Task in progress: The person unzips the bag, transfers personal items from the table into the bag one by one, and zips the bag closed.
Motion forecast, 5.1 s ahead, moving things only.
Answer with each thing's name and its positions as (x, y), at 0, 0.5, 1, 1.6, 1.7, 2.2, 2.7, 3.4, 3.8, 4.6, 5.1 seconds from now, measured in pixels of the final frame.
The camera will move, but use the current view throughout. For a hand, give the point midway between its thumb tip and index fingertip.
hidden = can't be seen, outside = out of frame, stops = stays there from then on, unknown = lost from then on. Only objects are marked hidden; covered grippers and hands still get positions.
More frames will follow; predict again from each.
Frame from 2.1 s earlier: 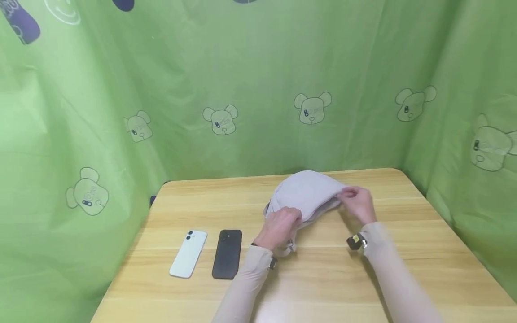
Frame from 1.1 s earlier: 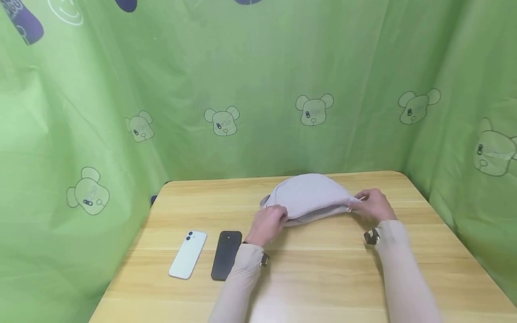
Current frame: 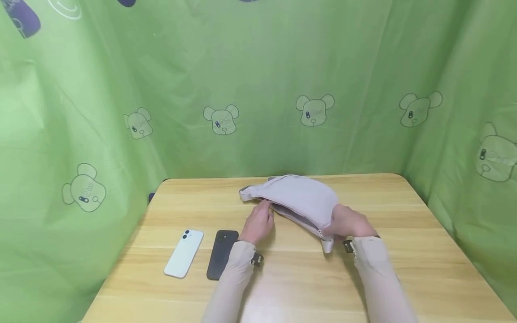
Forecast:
light gray zippered fabric bag: (300, 201) (301, 202) (312, 207) (309, 205) (309, 205) (308, 202) stops
white smartphone: (183, 253) (183, 253) (183, 253) (183, 253) (183, 253) (183, 253) (183, 253) (186, 245) (191, 227) (194, 222) (192, 223)
left hand: (284, 206) (282, 206) (294, 208) (278, 205) (274, 204) (238, 203) (197, 226) (197, 238) (200, 225) (206, 229) (205, 227)
right hand: (342, 231) (344, 205) (355, 218) (329, 224) (330, 223) (331, 214) stops

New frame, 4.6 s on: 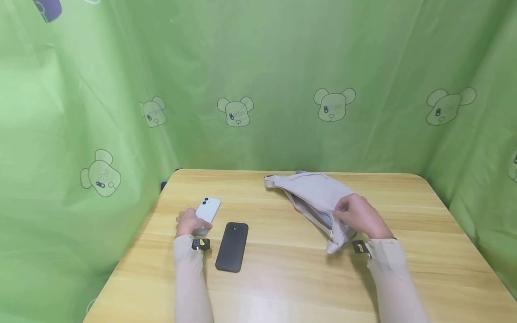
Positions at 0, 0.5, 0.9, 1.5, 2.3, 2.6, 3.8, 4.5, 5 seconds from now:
white smartphone: (206, 214) (204, 216) (209, 215) (222, 206) (271, 209) (283, 211) (305, 208) (308, 210) (309, 212)
left hand: (217, 221) (216, 219) (218, 214) (231, 202) (280, 205) (292, 207) (311, 207) (321, 207) (318, 208)
right hand: (345, 213) (346, 213) (346, 213) (346, 213) (347, 212) (346, 212) (342, 211) (336, 213) (332, 213)

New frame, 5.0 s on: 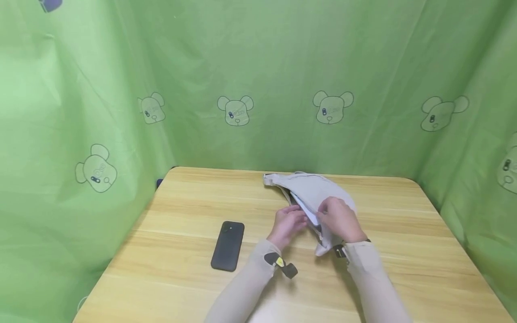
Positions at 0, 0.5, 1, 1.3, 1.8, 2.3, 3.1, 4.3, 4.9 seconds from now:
black smartphone: (228, 246) (228, 246) (228, 246) (228, 246) (228, 246) (228, 246) (228, 246) (238, 238) (240, 237)
left hand: (316, 209) (320, 208) (318, 207) (317, 206) (318, 201) (319, 203) (285, 206) (244, 240) (246, 245)

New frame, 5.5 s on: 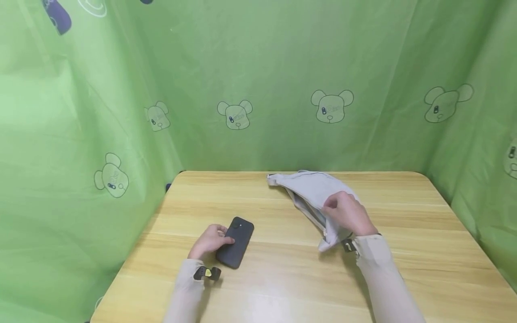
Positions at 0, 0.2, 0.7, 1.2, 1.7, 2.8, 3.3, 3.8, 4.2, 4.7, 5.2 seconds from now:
black smartphone: (236, 242) (236, 242) (238, 239) (240, 234) (246, 219) (278, 202) (286, 210) (291, 205) (300, 205) (305, 205) (306, 204)
left hand: (244, 237) (244, 237) (246, 233) (247, 229) (253, 214) (286, 198) (296, 205) (300, 202) (307, 202) (312, 204) (317, 205)

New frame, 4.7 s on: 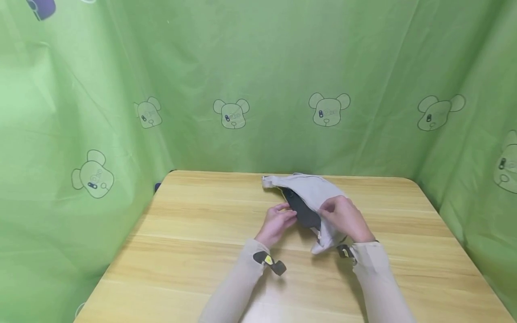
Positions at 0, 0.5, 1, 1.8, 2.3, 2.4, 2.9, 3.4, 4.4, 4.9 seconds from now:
light gray zippered fabric bag: (316, 199) (316, 199) (316, 200) (316, 199) (316, 199) (317, 201) (319, 206) (320, 207) (319, 208) (308, 207)
left hand: (307, 208) (312, 209) (308, 206) (312, 206) (309, 204) (305, 204) (271, 191) (270, 182) (275, 189) (264, 199)
right hand: (330, 211) (329, 212) (329, 212) (329, 213) (329, 214) (330, 214) (360, 206) (375, 218) (358, 221) (355, 215)

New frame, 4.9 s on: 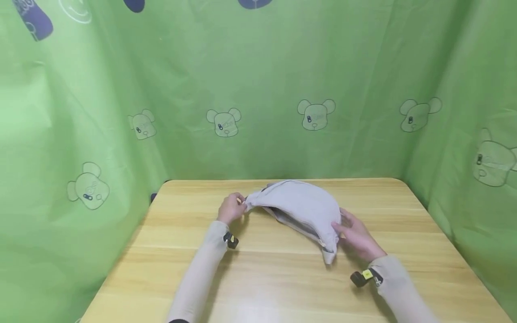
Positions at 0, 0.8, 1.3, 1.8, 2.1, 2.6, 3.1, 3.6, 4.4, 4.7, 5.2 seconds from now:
light gray zippered fabric bag: (301, 209) (283, 207) stops
left hand: (259, 203) (245, 224) (242, 224) (262, 198) (295, 205) (322, 229) (325, 230) (328, 230) stops
right hand: (347, 215) (330, 201) (328, 200) (334, 189) (333, 202) (337, 227) stops

